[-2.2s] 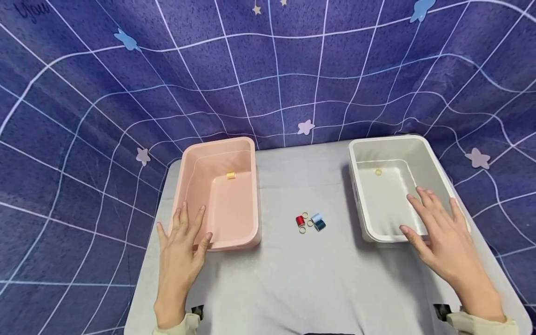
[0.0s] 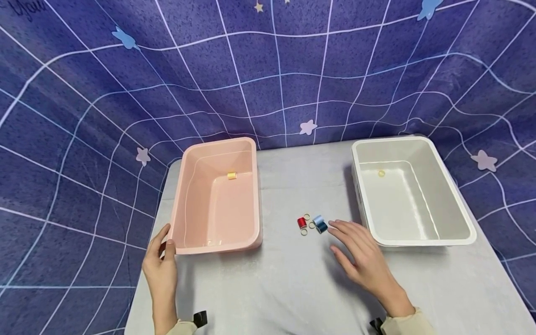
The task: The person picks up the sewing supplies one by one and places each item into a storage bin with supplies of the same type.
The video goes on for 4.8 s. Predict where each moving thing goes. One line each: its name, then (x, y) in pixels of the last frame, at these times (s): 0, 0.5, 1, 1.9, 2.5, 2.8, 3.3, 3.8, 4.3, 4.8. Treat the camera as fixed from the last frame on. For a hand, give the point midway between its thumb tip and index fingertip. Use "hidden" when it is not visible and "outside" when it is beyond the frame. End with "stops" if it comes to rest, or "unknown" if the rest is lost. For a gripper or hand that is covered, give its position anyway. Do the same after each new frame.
red thread spool: (302, 222) (302, 222) (302, 222) (302, 222) (302, 222) (301, 222) (300, 221) (299, 220) (296, 219) (290, 215)
right hand: (324, 239) (315, 232) (308, 224) (296, 220) (294, 222) (293, 222) (292, 222) (290, 221) (289, 220) (284, 217)

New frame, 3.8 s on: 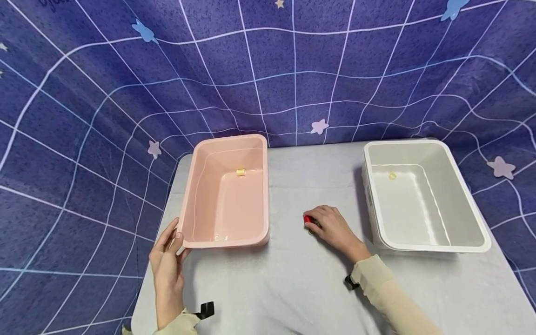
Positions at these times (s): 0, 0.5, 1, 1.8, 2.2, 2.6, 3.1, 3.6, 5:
red thread spool: (308, 220) (306, 218) (300, 214) (291, 185) (280, 174) (264, 172) (245, 171) (225, 174) (217, 182)
right hand: (299, 220) (298, 219) (293, 216) (281, 186) (271, 175) (254, 173) (235, 174) (216, 177) (213, 184)

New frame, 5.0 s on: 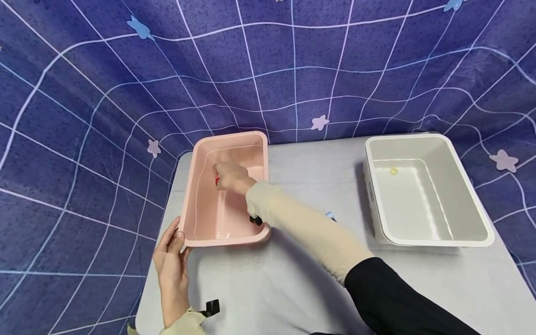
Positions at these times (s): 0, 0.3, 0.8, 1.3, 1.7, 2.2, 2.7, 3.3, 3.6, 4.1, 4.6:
red thread spool: (217, 181) hidden hidden hidden hidden hidden hidden (234, 200) stops
right hand: (214, 183) (215, 189) (219, 186) (219, 192) (217, 191) (213, 189) (206, 187) (206, 187) (206, 188) (221, 197) (258, 198)

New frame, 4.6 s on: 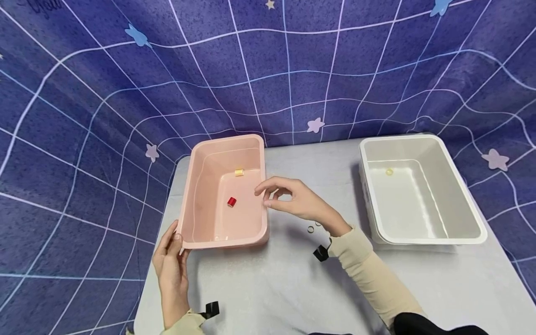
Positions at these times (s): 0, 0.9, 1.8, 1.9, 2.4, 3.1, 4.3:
right hand: (254, 198) (297, 207) (314, 215) (315, 216) (317, 216) (316, 217) (317, 210)

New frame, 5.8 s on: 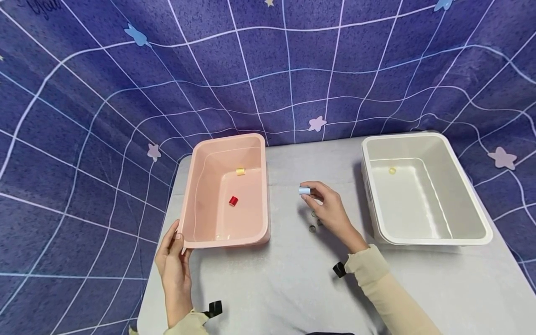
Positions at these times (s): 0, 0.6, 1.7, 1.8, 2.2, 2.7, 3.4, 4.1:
light blue thread spool: (305, 191) (288, 184) (255, 168) (251, 166) (234, 160) (224, 160) (213, 157) (214, 176)
right hand: (295, 192) (279, 186) (245, 169) (241, 167) (224, 161) (214, 161) (202, 158) (210, 176)

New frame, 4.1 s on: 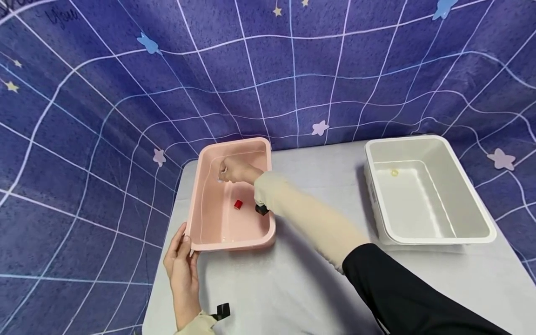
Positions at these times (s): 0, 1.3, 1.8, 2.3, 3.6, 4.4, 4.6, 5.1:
light blue thread spool: (221, 179) hidden (226, 195) stops

